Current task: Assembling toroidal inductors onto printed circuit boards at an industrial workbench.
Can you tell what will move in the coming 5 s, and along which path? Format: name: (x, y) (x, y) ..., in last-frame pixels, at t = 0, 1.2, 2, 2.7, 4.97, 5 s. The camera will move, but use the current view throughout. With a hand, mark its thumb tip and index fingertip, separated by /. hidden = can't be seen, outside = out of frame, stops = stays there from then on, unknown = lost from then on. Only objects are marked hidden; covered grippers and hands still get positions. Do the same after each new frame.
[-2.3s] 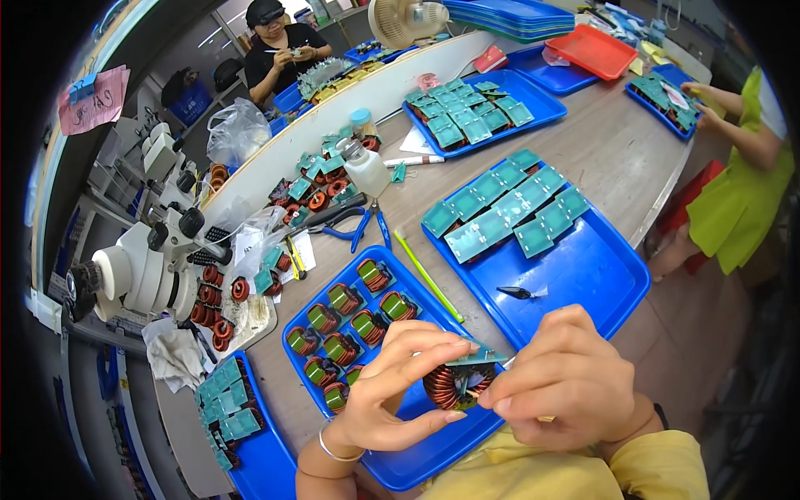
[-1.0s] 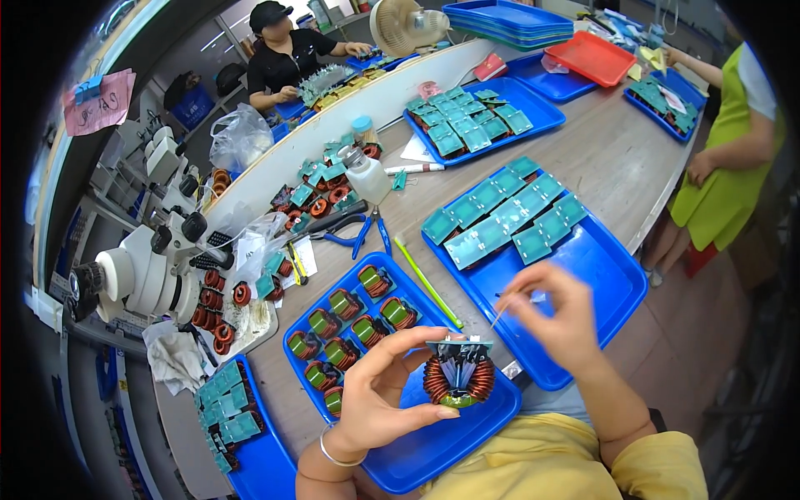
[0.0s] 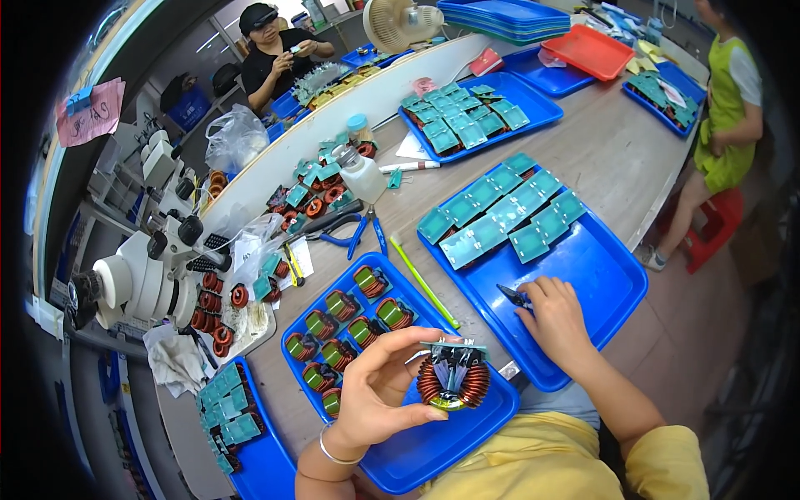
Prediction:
copper toroidal inductor on green circuit board: hidden (464, 377) (476, 380) (469, 378) (478, 370) (478, 368)
black tweezers: (518, 297) (508, 317) (529, 327) (544, 317) (514, 333) (516, 327)
right hand: (526, 311)/(525, 294) (489, 424)/(507, 322) (489, 427)/(520, 345) (549, 358)/(549, 327) (474, 428)/(510, 340) (474, 427)/(509, 338)

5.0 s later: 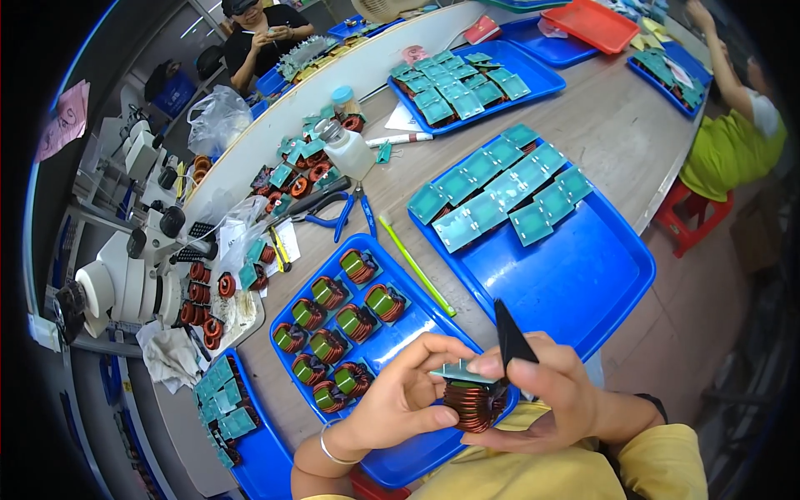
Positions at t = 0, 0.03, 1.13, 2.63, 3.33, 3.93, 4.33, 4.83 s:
copper toroidal inductor on green circuit board: (471, 397) (472, 397) (473, 391) (246, 470) (232, 457) stops
copper toroidal inductor on green circuit board: (531, 225) (531, 225) (531, 225) (539, 210) (484, 362) (470, 429) (448, 424) (438, 425)
black tweezers: (515, 346) (517, 339) (538, 339) hidden (481, 269) (516, 309) (492, 323) (525, 369)
left hand: (454, 427)/(465, 345) (452, 422)/(467, 346) (445, 410)/(470, 345) (261, 474)/(234, 459) (347, 430)/(302, 396) (478, 451)/(470, 398) (476, 449)/(445, 390) (470, 449)/(436, 398)
right hand: (470, 433)/(510, 355) (469, 432)/(508, 352) (481, 419)/(534, 346) (547, 229)/(511, 191) (505, 391)/(480, 261) (505, 445)/(516, 311) (484, 435)/(487, 324) (514, 405)/(519, 346)

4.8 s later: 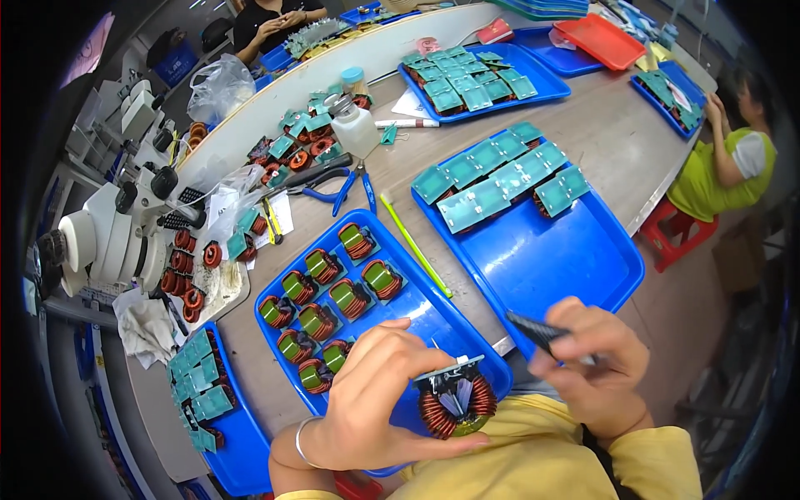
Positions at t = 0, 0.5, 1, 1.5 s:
copper toroidal inductor on green circuit board: (455, 397) (442, 392) (436, 395) (435, 393)
black tweezers: (546, 336) (508, 401) stops
right hand: (529, 378)/(546, 309) (510, 425)/(508, 408) (506, 426)/(501, 406) (503, 424)/(504, 411)

